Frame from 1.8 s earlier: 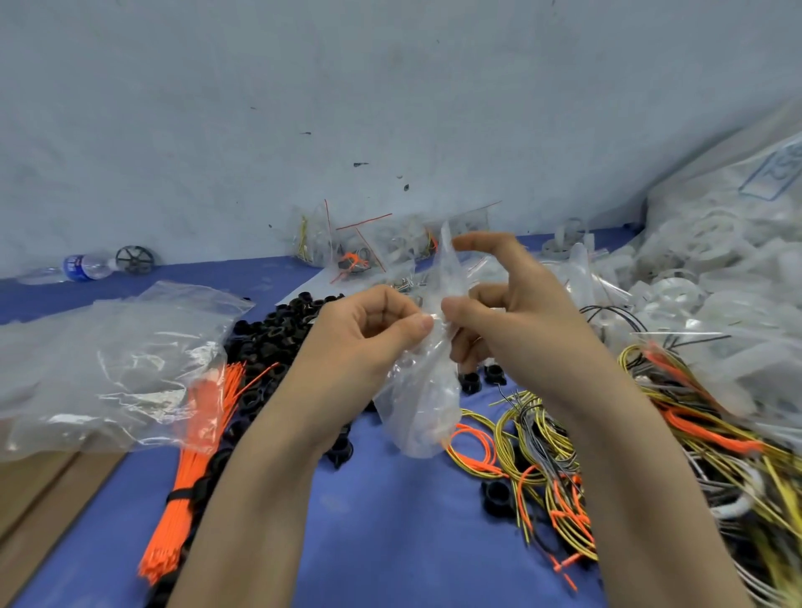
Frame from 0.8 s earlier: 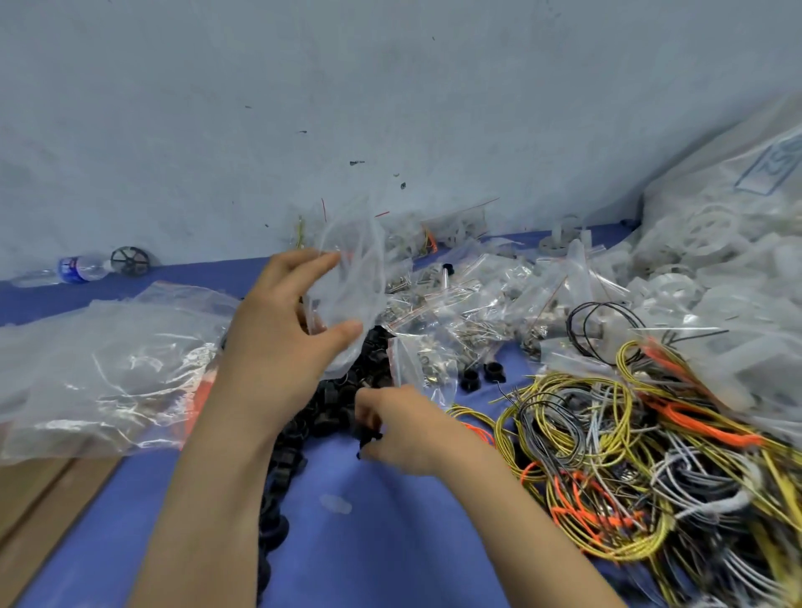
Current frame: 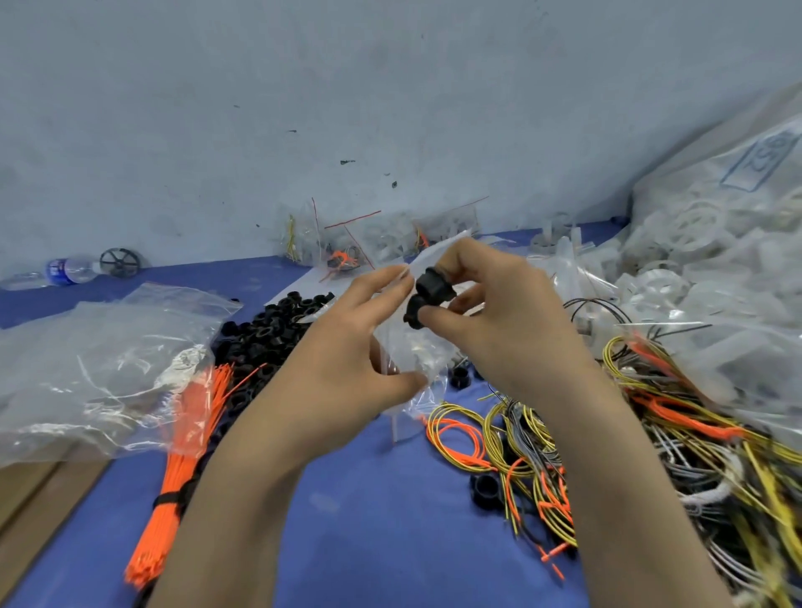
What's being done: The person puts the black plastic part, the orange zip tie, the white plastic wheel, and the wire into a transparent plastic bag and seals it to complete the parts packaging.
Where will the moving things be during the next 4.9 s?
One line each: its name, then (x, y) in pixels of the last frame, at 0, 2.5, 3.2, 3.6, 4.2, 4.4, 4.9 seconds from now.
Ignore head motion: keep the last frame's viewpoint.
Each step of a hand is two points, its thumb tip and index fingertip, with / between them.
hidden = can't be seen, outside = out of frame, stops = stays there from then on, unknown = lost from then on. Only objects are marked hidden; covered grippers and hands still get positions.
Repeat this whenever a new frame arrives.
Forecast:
clear zip bag: (411, 351) (394, 330) (462, 345) (437, 347) (436, 346) (439, 348) (445, 354)
black plastic rings: (427, 296) hidden (448, 425) (434, 424) (451, 435) (456, 435) (460, 439)
small packet of metal hardware: hidden (409, 299) (453, 364) (429, 353) (429, 358) (433, 359) (436, 361)
coiled yellow wire: hidden hidden hidden (562, 414) (562, 414) (558, 413) (572, 396)
left hand: (424, 378)/(421, 271) (381, 316)/(395, 240) (412, 339)/(451, 251) (392, 330)/(409, 250) (385, 329)/(405, 245) (385, 332)/(407, 248) (399, 331)/(418, 254)
right hand: (413, 308)/(429, 291) (412, 285)/(399, 295) (428, 314)/(410, 292) unknown

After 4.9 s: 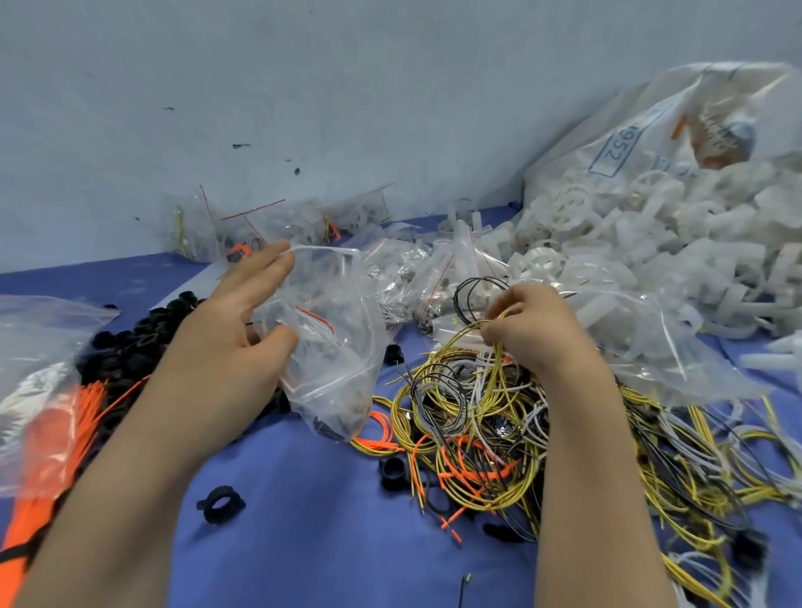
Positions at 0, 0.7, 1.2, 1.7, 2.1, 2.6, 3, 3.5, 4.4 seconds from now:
clear zip bag: (331, 342) (384, 453) (384, 453) (384, 453) (372, 435) (349, 413) (348, 420) (268, 405) (262, 465)
black plastic rings: (326, 429) hidden hidden hidden hidden hidden hidden (264, 524) (277, 555)
small packet of metal hardware: (321, 351) (368, 432) (368, 432) (368, 432) (379, 429) (351, 424) (346, 434) (260, 427) (250, 505)
coiled yellow wire: (466, 370) (449, 290) (385, 333) (370, 253) (627, 320) (600, 307) (624, 289) (658, 263) (458, 327)
coiled white wire: hidden hidden hidden hidden hidden (585, 430) (613, 410) (668, 344) (437, 336)
coiled black wire: hidden hidden hidden hidden hidden hidden hidden (516, 415) (471, 373)
left hand: (283, 324)/(297, 241) (382, 279)/(382, 252) (350, 266)/(403, 296) (350, 240)/(361, 289) (364, 371)/(361, 375) (335, 336)/(331, 329) (335, 339)/(338, 334) (214, 270)/(219, 263) (290, 349)/(321, 324)
right hand: (482, 331)/(485, 319) (476, 220)/(505, 189) (409, 248)/(420, 223) (394, 222)/(383, 251) (729, 224)/(735, 249) (555, 373)/(568, 382) (569, 342)/(576, 376) (600, 292)/(602, 272) (465, 359)/(470, 355)

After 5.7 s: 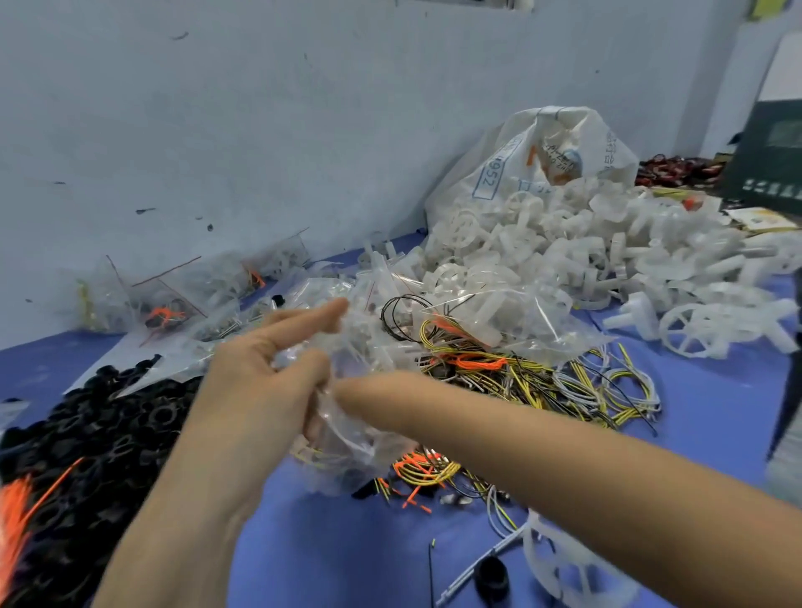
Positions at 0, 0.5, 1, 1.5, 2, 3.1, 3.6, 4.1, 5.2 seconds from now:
clear zip bag: (345, 420) (334, 402) (342, 395) (311, 397) (320, 400) (334, 405) (330, 409) (344, 408) (348, 414)
black plastic rings: hidden hidden hidden (333, 473) (318, 482) (341, 476) hidden hidden (311, 514)
small packet of metal hardware: hidden (341, 426) (346, 415) (315, 427) (326, 424) hidden hidden hidden hidden
coiled yellow wire: (323, 461) (321, 461) (335, 450) (304, 449) (304, 457) (313, 453) (318, 458) hidden (362, 486)
white plastic wheel: hidden hidden hidden hidden (531, 204) (350, 280) (349, 395) (330, 441) (332, 447)
left hand: (324, 362)/(354, 303) (281, 356)/(304, 290) (286, 356)/(318, 296) (246, 341)/(249, 276) (281, 350)/(308, 298) (286, 361)/(328, 297) (290, 361)/(326, 291) (277, 357)/(331, 370) (309, 326)/(298, 336)
right hand: (337, 455)/(336, 441) (525, 281)/(533, 266) (512, 286)/(525, 289) (529, 302)/(528, 297) (524, 187)/(531, 196) (342, 284)/(367, 274) (357, 344)/(345, 350) (349, 316)/(347, 275) (316, 337)/(307, 321)

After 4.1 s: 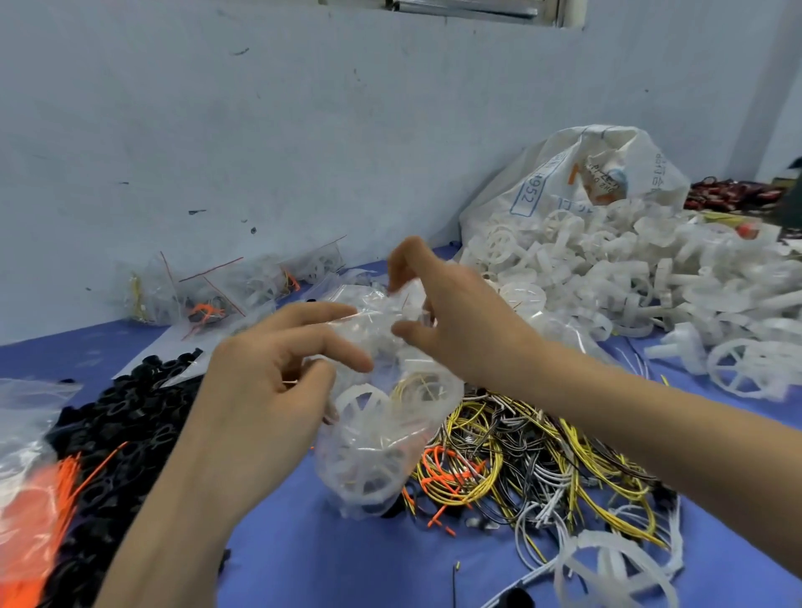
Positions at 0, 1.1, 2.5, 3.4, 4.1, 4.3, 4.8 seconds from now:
clear zip bag: (382, 420) (390, 427) (406, 451) (395, 457) (385, 463) (380, 465) (377, 461)
black plastic rings: hidden (347, 523) (359, 535) (355, 544) (347, 552) (342, 556) (342, 557)
coiled yellow wire: hidden (399, 501) (420, 507) (411, 511) (405, 513) (402, 515) (398, 515)
white plastic wheel: (366, 451) (371, 458) (384, 469) (375, 477) (367, 484) (363, 488) (363, 488)
left hand: (321, 364)/(375, 382) (357, 338)/(346, 346) (376, 356)/(363, 390) (387, 364)/(371, 380) (390, 377)/(384, 390) (383, 379)/(377, 394) (370, 373)/(355, 396)
right hand: (389, 327)/(390, 288) (362, 348)/(352, 331) (376, 369)/(364, 371) (386, 367)/(382, 365) (395, 376)/(394, 375) (393, 375)/(394, 380) (402, 360)/(419, 363)

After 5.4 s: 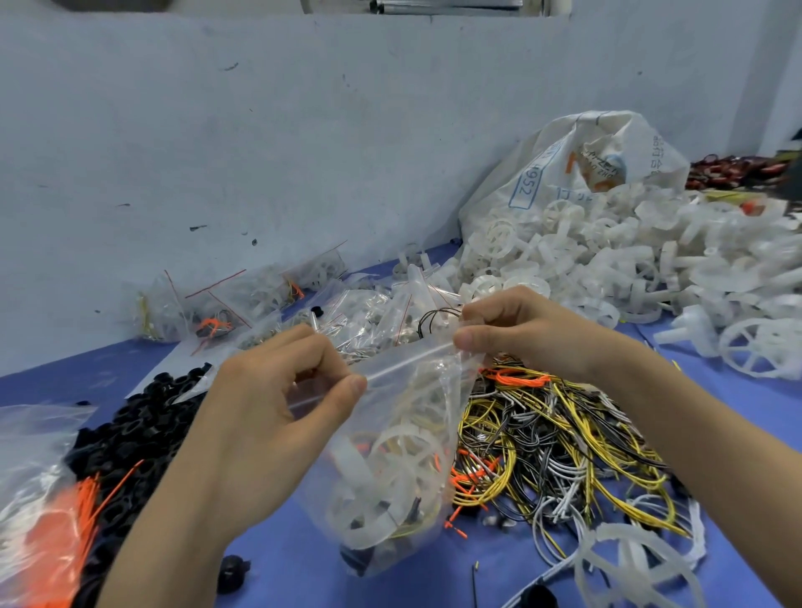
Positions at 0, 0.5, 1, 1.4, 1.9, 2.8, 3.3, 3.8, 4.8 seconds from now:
clear zip bag: (388, 458) (392, 468) (389, 481) (388, 489) (395, 470) (289, 252) (305, 274) stops
black plastic rings: (357, 559) (363, 570) (361, 580) (362, 582) (367, 579) (280, 213) (302, 248) stops
white plastic wheel: (376, 489) (385, 498) (383, 510) (380, 514) (384, 507) hidden hidden hidden hidden
black plastic ring: (231, 574) (231, 574) (231, 574) (231, 574) (231, 574) (231, 574) (231, 574) (237, 568) (328, 443)
clear zip bag: hidden hidden hidden hidden hidden outside outside outside (216, 449)
left hand: (362, 379)/(341, 406) (394, 391)/(380, 399) (395, 413)/(390, 405) (402, 410)/(387, 423) (359, 411)/(274, 445) (72, 500)/(67, 524) unknown
right hand: (455, 340)/(463, 361) (437, 355)/(445, 364) (402, 399)/(404, 401) (400, 403)/(394, 408) (457, 362)/(442, 357) (268, 320)/(255, 352) (289, 428)/(262, 451) (233, 571)/(220, 562) (314, 443)/(305, 440)

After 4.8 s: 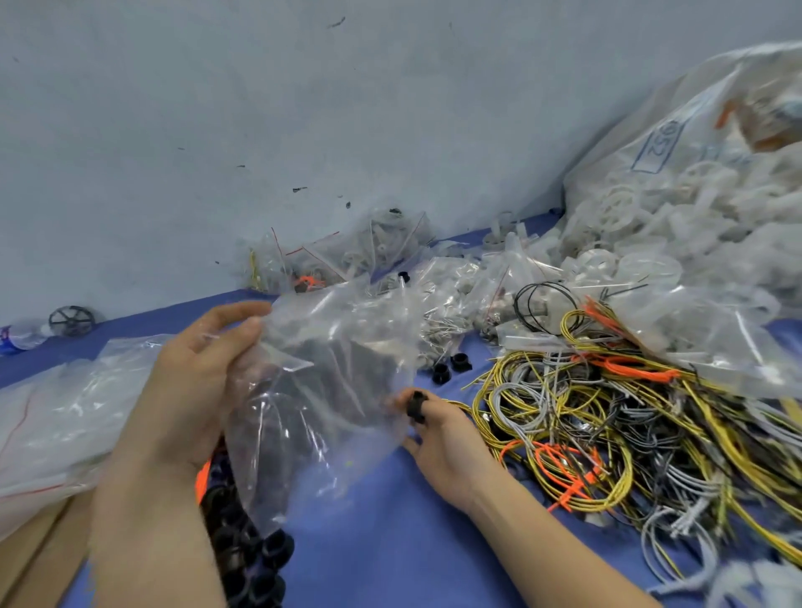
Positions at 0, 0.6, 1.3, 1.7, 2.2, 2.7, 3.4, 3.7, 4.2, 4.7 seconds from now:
black plastic ring: (417, 406) (382, 425) (361, 443) (381, 423) (382, 427) (411, 407) hidden hidden hidden hidden
clear zip bag: (323, 395) (322, 362) (350, 361) (339, 356) (357, 383) (337, 412) (307, 403) (303, 406) (338, 397) (382, 400)
small packet of metal hardware: hidden hidden hidden hidden hidden hidden (415, 333) (411, 313) (480, 291) (487, 292)
left hand: (262, 324)/(276, 310) (417, 349)/(414, 355) (390, 374)/(402, 387) (367, 376)/(378, 388) (359, 386)/(365, 399) (412, 386)/(399, 396) (336, 367)/(328, 382) (333, 358)/(323, 376) (356, 360)/(345, 380) (402, 341)/(396, 364)
right hand: (402, 404)/(396, 399) (395, 420)/(376, 378) (375, 424)/(360, 415) (389, 414)/(368, 392) (389, 426)/(381, 423) (395, 408)/(412, 410) (413, 366)/(433, 330) (432, 318)/(439, 327) (483, 262)/(476, 275) (455, 245)/(451, 290)

